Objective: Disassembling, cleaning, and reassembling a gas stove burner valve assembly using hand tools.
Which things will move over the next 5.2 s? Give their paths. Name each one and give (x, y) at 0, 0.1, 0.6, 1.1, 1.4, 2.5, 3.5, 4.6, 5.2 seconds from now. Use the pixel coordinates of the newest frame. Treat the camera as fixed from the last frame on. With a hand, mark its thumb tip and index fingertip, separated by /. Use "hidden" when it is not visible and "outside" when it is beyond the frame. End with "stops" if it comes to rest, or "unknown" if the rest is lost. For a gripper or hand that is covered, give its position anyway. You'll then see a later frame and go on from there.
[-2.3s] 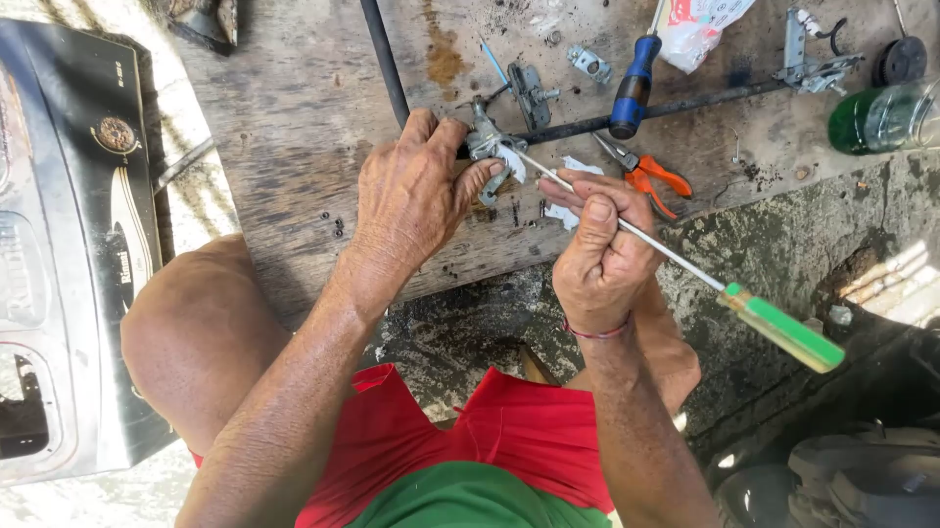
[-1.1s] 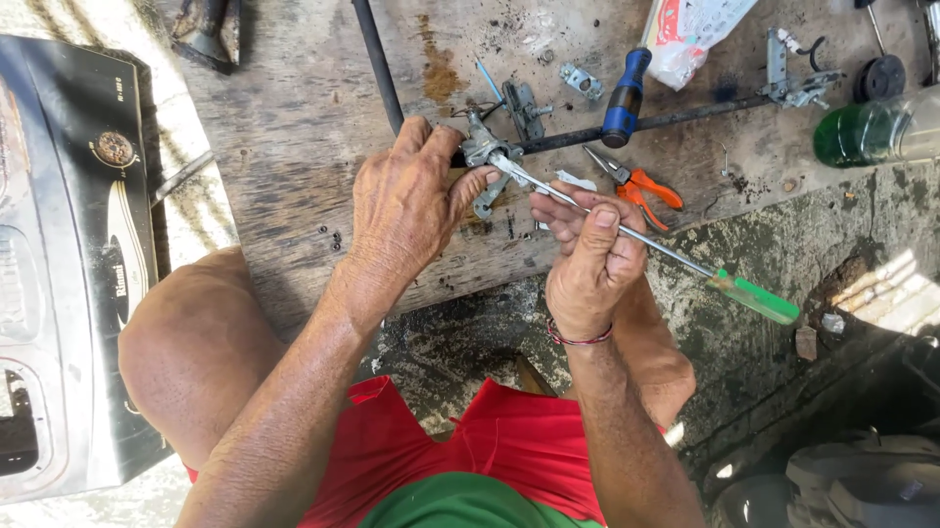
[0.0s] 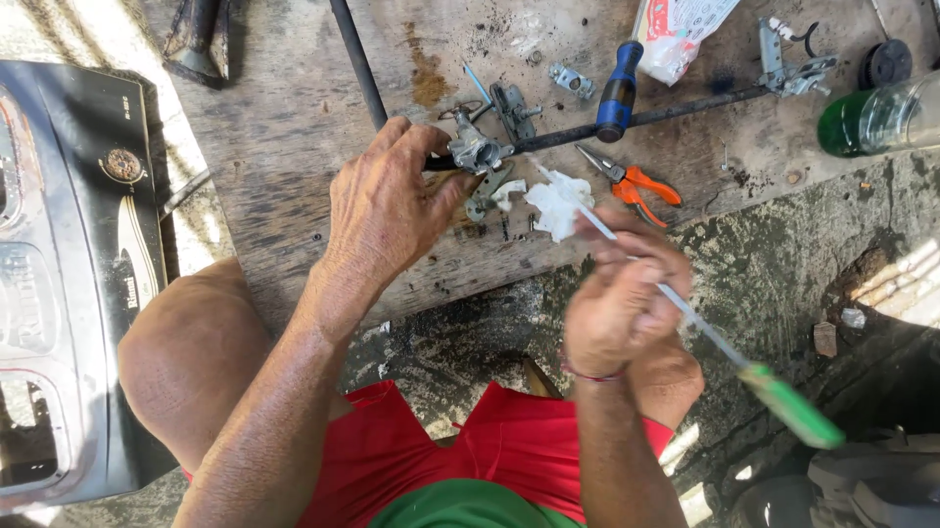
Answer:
green-handled screwdriver: (720, 343) (797, 331) (568, 182) (621, 194) (509, 129) (675, 383) (582, 307) (552, 347) (689, 231)
white tissue wad: (558, 204) (558, 204) (545, 210) (556, 223) (494, 181) (499, 178) (491, 174) stops
right hand: (659, 259)/(624, 239) (697, 259)/(659, 244) (568, 219)/(576, 212) (591, 234)/(605, 215) (529, 202)/(534, 171) (594, 292)/(584, 270) (501, 219)/(492, 209) (483, 243)/(481, 225) (567, 173)/(545, 167)

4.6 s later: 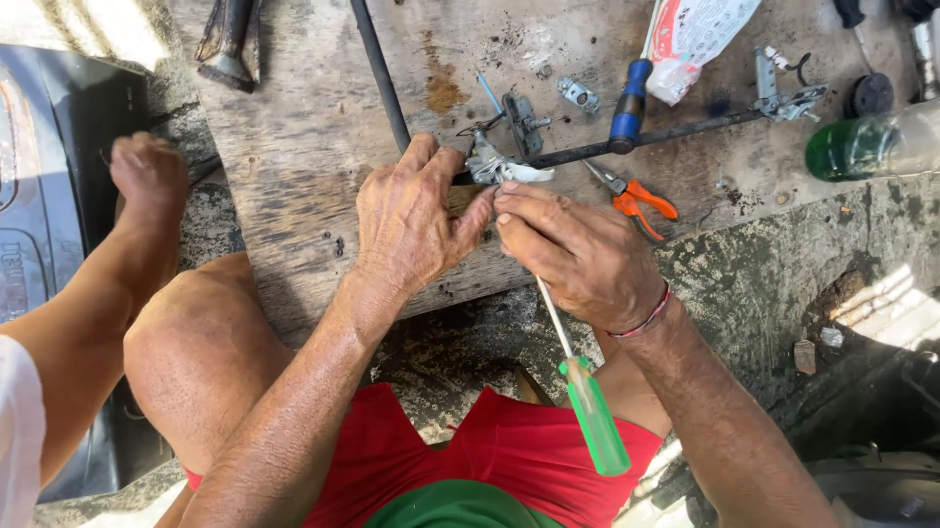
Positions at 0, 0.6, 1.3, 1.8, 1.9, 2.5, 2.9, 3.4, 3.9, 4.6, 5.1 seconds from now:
green-handled screwdriver: (566, 346) (698, 236) (592, 344) (707, 231) (702, 239) (733, 265) (755, 291) (813, 274) (618, 162) (596, 189) (499, 94)
black gas pipe with valves: (576, 154) (570, 150) (570, 157) (574, 157) (571, 157) (575, 158) (571, 152) (569, 152) (569, 155) (609, 149) (595, 142)
white tissue wad: (511, 173) (506, 175) (513, 183) (514, 186) (512, 188) (518, 195) (523, 191) (526, 188) (560, 198) (570, 234) (533, 153)
left hand: (491, 192)/(457, 174) (489, 189)/(456, 172) (495, 191)/(462, 175) (496, 197)/(461, 178) (496, 199)/(462, 179) (504, 193)/(460, 177) (519, 192)/(447, 172) (528, 224)/(446, 165) (487, 189)/(447, 167) (507, 188)/(457, 168) (500, 186)/(449, 166)
right hand: (499, 245)/(497, 228) (580, 179)/(558, 173) (535, 245)/(524, 223) (590, 180)/(563, 175) (593, 189)/(565, 181) (608, 202)/(581, 201) (631, 223)/(598, 215) (686, 229)/(676, 208) (565, 215)/(572, 199) (575, 243)/(585, 221) (531, 150)/(534, 131)

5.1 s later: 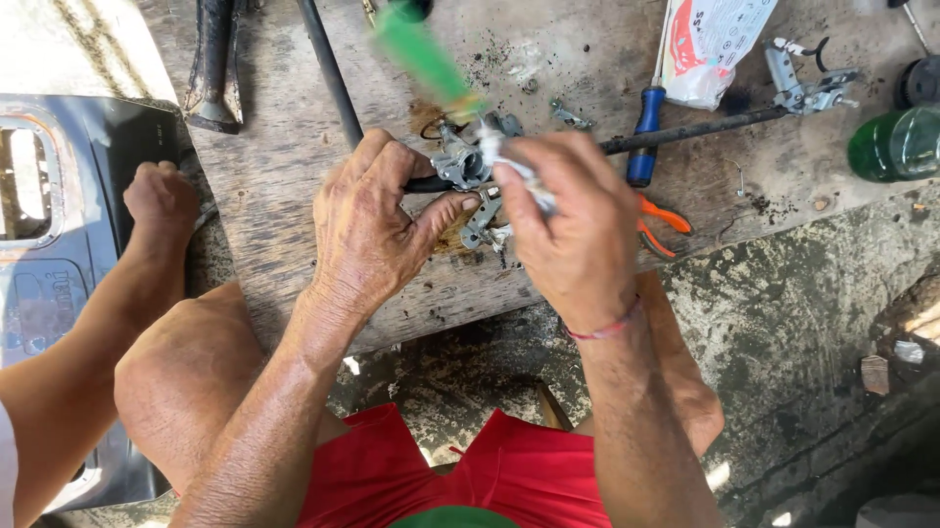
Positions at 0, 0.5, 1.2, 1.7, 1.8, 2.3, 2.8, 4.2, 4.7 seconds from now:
green-handled screwdriver: (463, 106) (459, 146) (586, 148) (560, 176) (577, 174) (574, 158) (565, 168) (572, 134) (485, 220)
black gas pipe with valves: (580, 151) (571, 153) (590, 161) (588, 158) (588, 156) (591, 161) (589, 165) (581, 171) (571, 175)
white tissue wad: (510, 166) (537, 164) (570, 229) (556, 241) (554, 241) (531, 232) (532, 220) (562, 183) (519, 210)
left hand: (477, 202)/(423, 183) (471, 208)/(425, 175) (467, 208)/(412, 189) (467, 214)/(408, 193) (465, 214)/(407, 194) (460, 231)/(425, 192) (463, 221)/(430, 167) (475, 201)/(470, 165) (470, 209)/(473, 168)
right hand: (503, 164)/(504, 143) (544, 160)/(543, 157) (574, 242)/(584, 220) (558, 255)/(573, 238) (562, 255)/(563, 238) (541, 242)/(536, 228) (530, 240)/(542, 222) (572, 206)/(558, 177) (515, 210)/(507, 201)

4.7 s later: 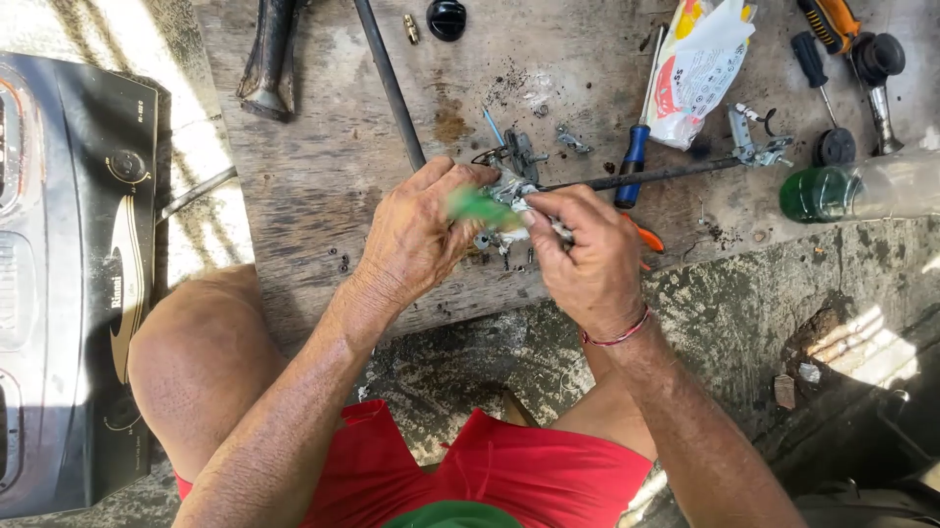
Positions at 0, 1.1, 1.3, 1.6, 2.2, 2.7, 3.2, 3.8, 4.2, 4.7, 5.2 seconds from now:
green-handled screwdriver: (507, 219) (439, 213) (467, 230) (443, 221) (479, 171) (495, 163) (513, 173) (596, 180) (609, 157) (645, 145) (563, 116)
black gas pipe with valves: (590, 185) (594, 182) (594, 180) (597, 181) (604, 178) (609, 178) (602, 180) (597, 181) (591, 178) (600, 177) (591, 183)
white tissue wad: (535, 214) (523, 182) (537, 180) (539, 183) (544, 189) (541, 206) (538, 223) (572, 231) (544, 219) (572, 213) (557, 202)
left hand: (499, 207)/(504, 171) (505, 205)/(503, 179) (502, 206)/(503, 184) (503, 207)/(495, 174) (504, 203)/(494, 177) (504, 202)/(501, 174) (499, 199)/(497, 176) (477, 181)/(501, 163) (474, 178)/(496, 160) (485, 193)/(494, 171) (484, 205)/(493, 184)
right hand: (535, 212)/(528, 204) (528, 198)/(513, 190) (558, 205)/(539, 201) (537, 197)/(513, 191) (553, 197)/(543, 183) (557, 191)/(549, 187) (548, 214)/(536, 208) (582, 231)/(581, 224) (557, 219)/(560, 215) (589, 219)/(590, 210) (569, 194)/(566, 185)

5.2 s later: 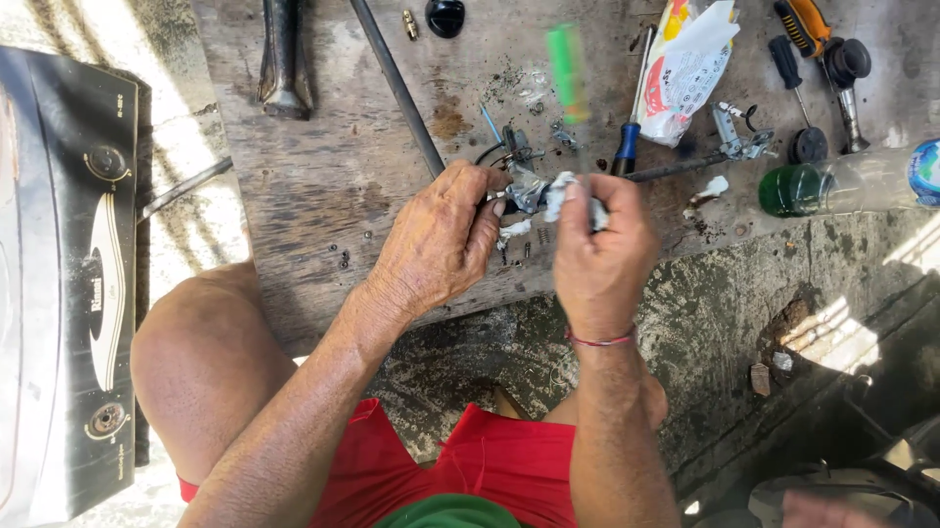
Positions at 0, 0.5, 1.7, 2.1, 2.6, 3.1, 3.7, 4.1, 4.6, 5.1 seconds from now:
green-handled screwdriver: (574, 117) (766, 197) (690, 205) (860, 237) (808, 247) (799, 316) (671, 200) (726, 247) stops
black gas pipe with valves: (602, 182) (579, 205) (557, 187) (553, 188) (549, 183) (555, 183) (547, 176) (537, 180) (537, 180) (516, 207)
white tissue wad: (567, 199) (717, 232) (669, 228) (665, 255) stops
left hand: (498, 202)/(507, 181) (465, 240)/(469, 213) (441, 187)/(446, 175) (438, 196)/(450, 175) (424, 189)/(430, 172) (437, 192)/(437, 172) (425, 198)/(431, 160) (255, 372)/(349, 302) (197, 362)/(123, 309) (357, 132)/(352, 127)
right hand: (578, 193)/(575, 184) (723, 244)/(726, 240) (668, 240)/(676, 227) (799, 253)/(776, 245) (749, 227)/(758, 223) (754, 289)/(755, 276) (691, 221)/(688, 203) (584, 372)/(590, 341) (628, 354)/(640, 333) (634, 229)/(640, 204)

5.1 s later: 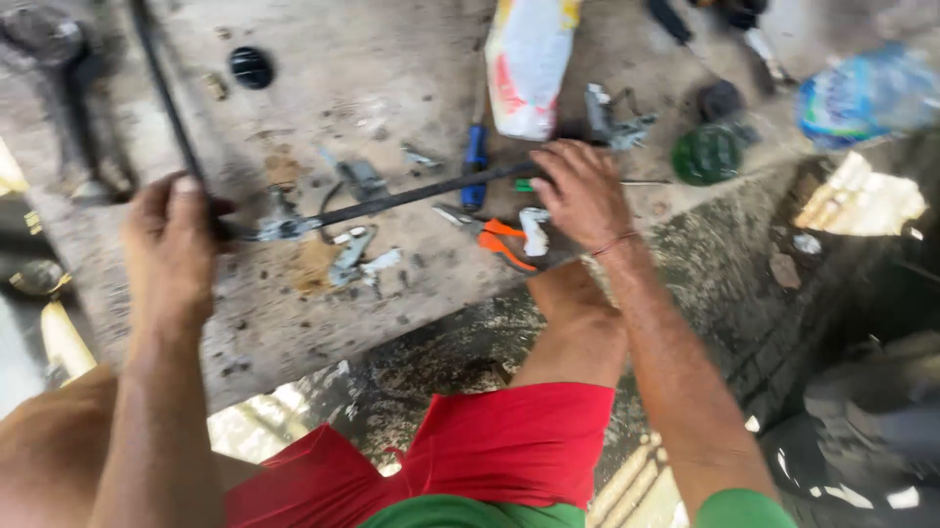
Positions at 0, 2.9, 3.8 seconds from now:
black gas pipe with valves: (411, 195) (564, 435) (371, 306)
left hand: (186, 178)/(197, 173) outside outside
right hand: (539, 181)/(537, 153) (808, 332)/(800, 274) (509, 211)/(494, 190)

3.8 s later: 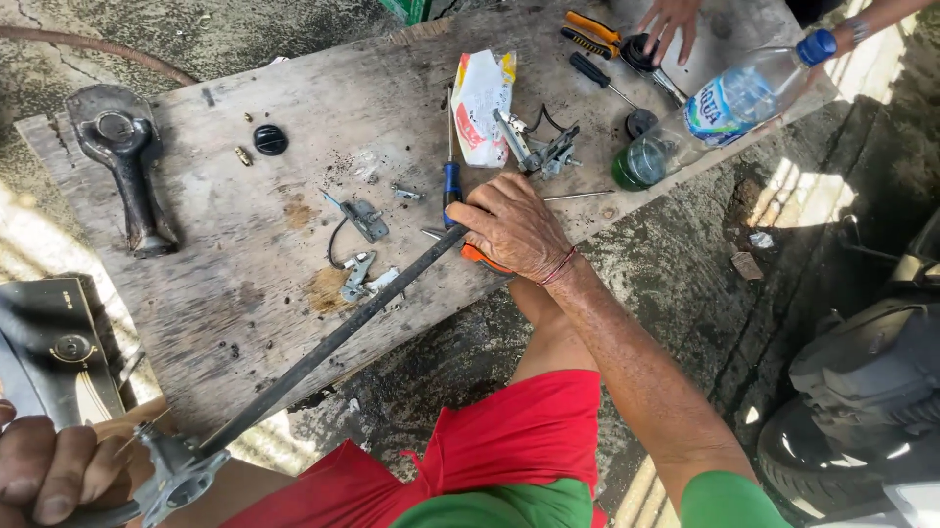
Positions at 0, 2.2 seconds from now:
black gas pipe with valves: (360, 317) outside

